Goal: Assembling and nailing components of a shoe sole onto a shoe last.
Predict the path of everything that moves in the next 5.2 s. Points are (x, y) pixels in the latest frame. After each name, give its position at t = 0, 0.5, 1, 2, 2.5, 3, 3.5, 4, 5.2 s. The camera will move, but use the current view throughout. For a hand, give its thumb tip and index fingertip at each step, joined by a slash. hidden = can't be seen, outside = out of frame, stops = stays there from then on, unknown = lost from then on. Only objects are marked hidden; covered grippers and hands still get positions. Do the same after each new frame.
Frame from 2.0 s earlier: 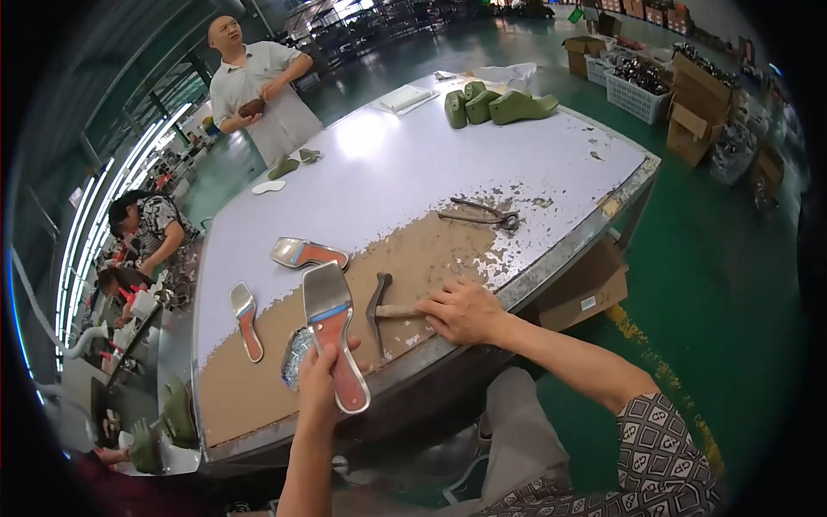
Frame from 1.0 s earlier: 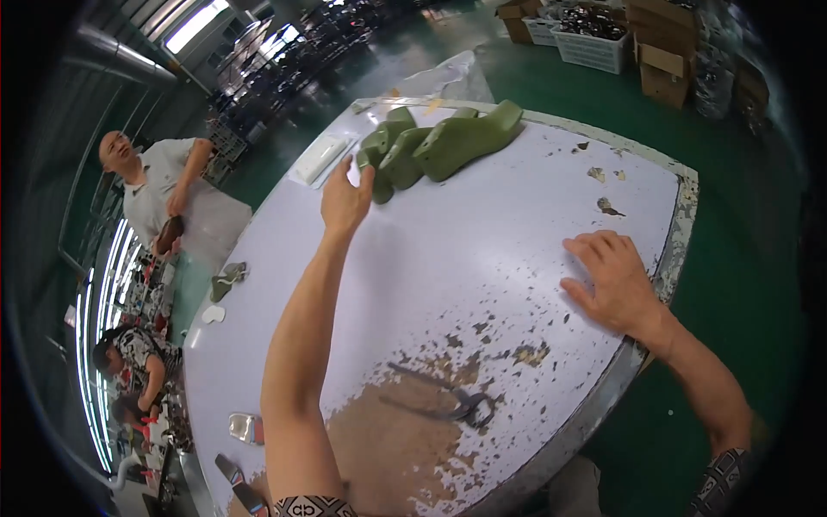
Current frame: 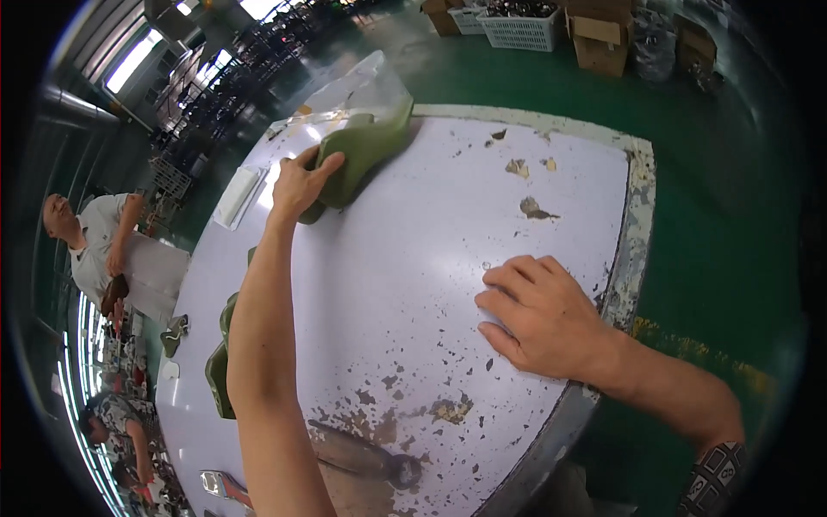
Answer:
black metal pincers: (375, 459) (375, 459) (357, 453) (359, 474) stops
green plastic shoe last: (364, 150) (289, 298) (290, 427) (247, 456) outside stops
green plastic shoe last: (318, 194) (261, 293) (269, 432) (269, 432) (275, 453) outside hidden outside outside
green plastic shoe last: (221, 379) (221, 379) (229, 387) outside stops
left hand: (347, 154)/(326, 144) (289, 306)/(266, 306) (228, 350)/(215, 355) outside outside unknown
right hand: (496, 323)/(504, 303) (506, 298)/(505, 278) (396, 455)/(379, 437) (286, 438)/(302, 411) (323, 464)/(304, 443) outside unknown

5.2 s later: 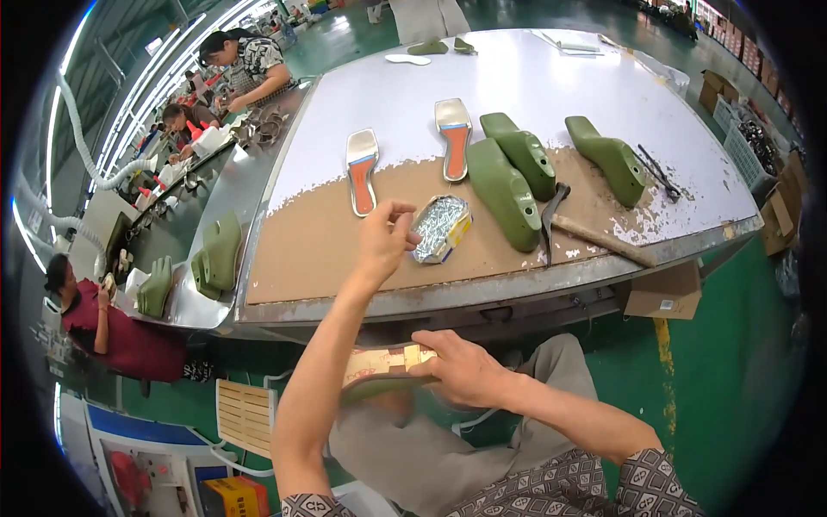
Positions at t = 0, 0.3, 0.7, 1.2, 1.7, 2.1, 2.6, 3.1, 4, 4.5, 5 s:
cobbler's hammer with wooden handle: (584, 233) (584, 233) (584, 233) (582, 223) (622, 269) (554, 311) (469, 320) (521, 312) (450, 277) (498, 253) (480, 339)
orange and grey insole: (385, 362) (388, 356) (331, 375) (385, 363) (381, 363) (381, 366) (369, 368) (396, 362) (378, 371) stops
green plastic shoe last: (382, 386) (393, 380) (406, 379) (421, 377) (430, 374) (429, 374) (430, 375) (432, 375) hidden hidden hidden
left hand: (410, 217)/(410, 214) (395, 310)/(388, 293) (415, 358)/(414, 340) (411, 355)/(407, 344) (427, 350)/(425, 346) (422, 351)/(422, 347) (430, 362)/(419, 341) (419, 380)/(408, 340) (424, 377)/(404, 342) (420, 381)/(400, 347) (424, 379)/(403, 339)
right hand: (432, 381)/(415, 364) (431, 388)/(423, 355) (426, 362)/(427, 357) (598, 252)/(594, 227) (634, 309)/(623, 284) (587, 362)/(580, 326) (539, 362)/(510, 331) (569, 359)/(555, 320) (536, 339)/(503, 296) (529, 353)/(502, 317) (520, 391)/(516, 351)

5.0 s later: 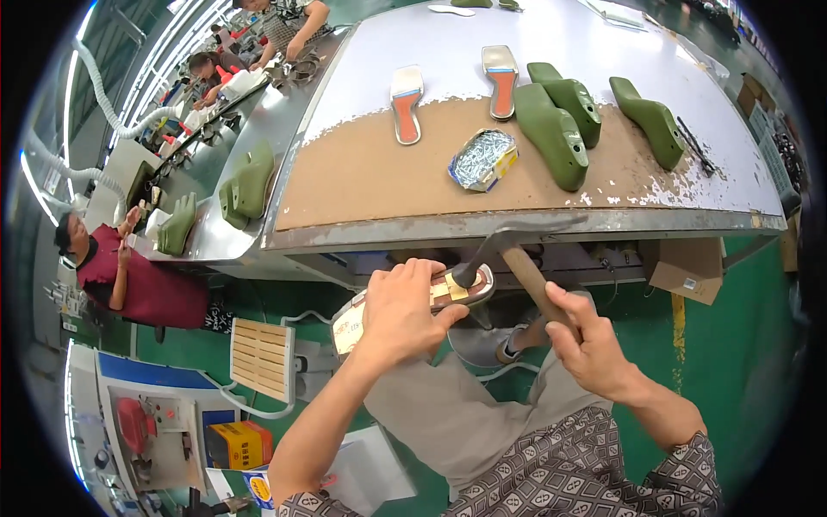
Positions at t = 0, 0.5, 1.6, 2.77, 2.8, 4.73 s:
cobbler's hammer with wooden handle: (523, 269) (525, 272) (672, 210) stops
orange and grey insole: (500, 81) (500, 81) (500, 81) (513, 70) (517, 69) (436, 199)
green plastic shoe last: (570, 101) (570, 101) (570, 101) (575, 110) (577, 110) (427, 279)
green plastic shoe last: (552, 136) (552, 136) (566, 120) (547, 134) stops
left hand: (459, 312)/(440, 267) (463, 312)/(433, 243) (275, 208)/(247, 214) (502, 106)/(483, 111) (499, 107)/(481, 111) (316, 277)/(373, 194)
right hand: (557, 331)/(557, 286) (557, 326)/(557, 287) (569, 170)/(584, 136) (583, 153)/(601, 131) (580, 153)/(598, 131) (472, 341)/(477, 267)

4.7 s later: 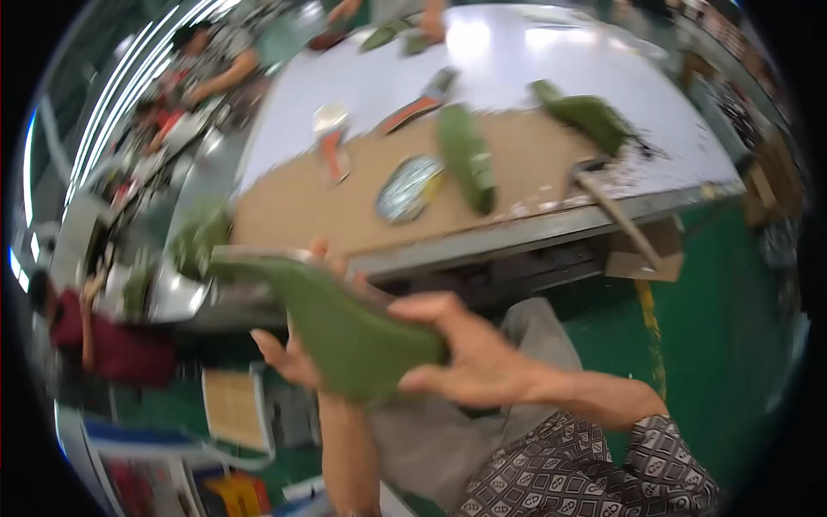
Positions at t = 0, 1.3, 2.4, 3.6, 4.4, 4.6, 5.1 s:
cobbler's hammer with wooden handle: (605, 204) (605, 204) (605, 204) (480, 263) (485, 281) (540, 209) (525, 245)
orange and grey insole: (317, 265) (361, 337) (362, 337) (335, 345) (355, 342) (350, 345) (348, 347)
green plastic shoe last: (346, 330) (366, 365) (365, 369) (394, 352) (403, 347) (407, 345) (410, 342)
left hand: (250, 341)/(289, 255) (395, 208)/(393, 207) (372, 267)/(377, 251) (393, 325)/(390, 322) (392, 358)/(379, 315) (396, 358)/(380, 313) (399, 357)/(378, 313)
right hand: (407, 378)/(396, 308) (411, 343)/(381, 331) (420, 342)/(387, 329) (534, 315)/(505, 268) (538, 337)/(518, 288) (556, 317)/(550, 258) (535, 327)/(525, 280)

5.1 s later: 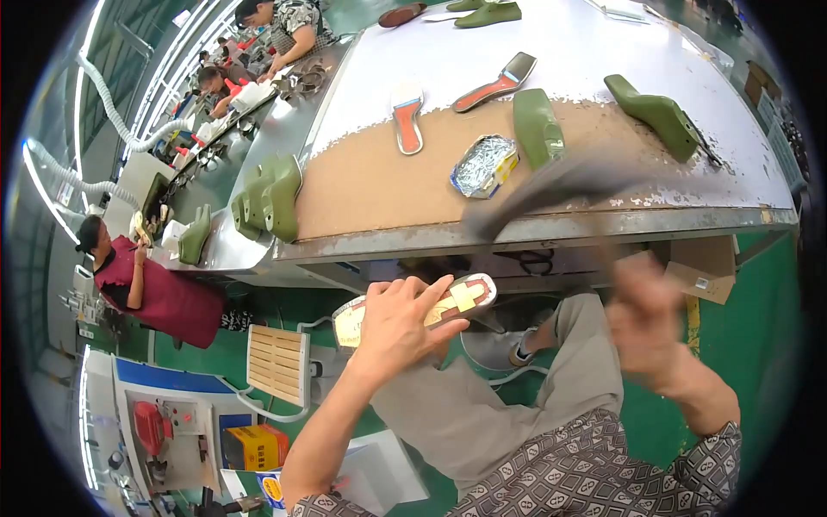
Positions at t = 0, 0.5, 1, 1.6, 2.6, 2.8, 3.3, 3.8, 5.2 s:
cobbler's hammer with wooden handle: (605, 233) (516, 277) (580, 258) (550, 261) (641, 182) (636, 180) (638, 177) (640, 189) (640, 189)
orange and grey insole: (408, 119) (408, 119) (408, 119) (408, 119) (408, 119) (408, 119) (408, 119) (408, 119) (377, 223)
orange and grey insole: (419, 306) (416, 310) (419, 310) (417, 310) (416, 246) hidden hidden hidden hidden
green plastic shoe last: (472, 314) (472, 314) (472, 314) (469, 316) (436, 257) (279, 169) (312, 187) (302, 190) (302, 190)
green plastic shoe last: (539, 131) (539, 131) (539, 131) (539, 131) (539, 131) (539, 131) (539, 131) (539, 131) (406, 269)
left hand: (458, 326)/(445, 280) (454, 327)/(444, 281) (457, 328)/(442, 281) (453, 329)/(437, 282) (422, 285)/(397, 233) (276, 174)/(256, 169) (320, 202)/(295, 213) (380, 160)/(361, 146) (311, 253)/(339, 210)
right hand: (599, 319)/(599, 268) (558, 335)/(552, 289) (571, 326)/(581, 280) (560, 335)/(568, 288) (665, 224)/(657, 199) (656, 217)/(649, 193) (665, 219)/(656, 194) (565, 198)/(589, 149) (469, 305)/(469, 247)

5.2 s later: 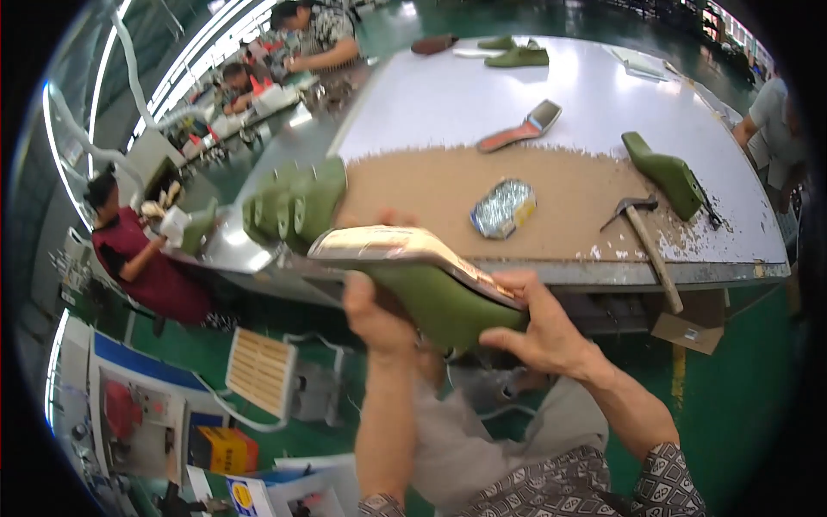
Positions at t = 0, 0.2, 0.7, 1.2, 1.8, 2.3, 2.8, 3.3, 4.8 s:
cobbler's hammer with wooden handle: (647, 242) (647, 242) (647, 242) (647, 242) (647, 242) (647, 242) (647, 242) (647, 242) (612, 272)
orange and grey insole: (413, 249) (418, 295) (431, 328) (433, 330) (428, 326) (426, 328) (432, 329) (412, 326) (434, 326)
green plastic shoe last: (437, 297) (423, 326) (428, 352) hidden hidden hidden hidden (466, 346) (475, 345)
left hand: (342, 268)/(375, 230) (332, 293)/(331, 271) (479, 230)/(486, 218) (485, 212)/(481, 208) (483, 200)/(484, 191) (478, 197)/(475, 189) (433, 315)/(434, 299) (464, 324)/(466, 319) (464, 352)/(452, 309)
right hand: (483, 339)/(491, 284) (477, 340)/(476, 295) (478, 345)/(459, 322) (459, 351)/(441, 321) (459, 347)/(440, 318) (460, 352)/(440, 320) (463, 357)/(445, 323) (587, 291)/(594, 257) (618, 340)/(621, 290)

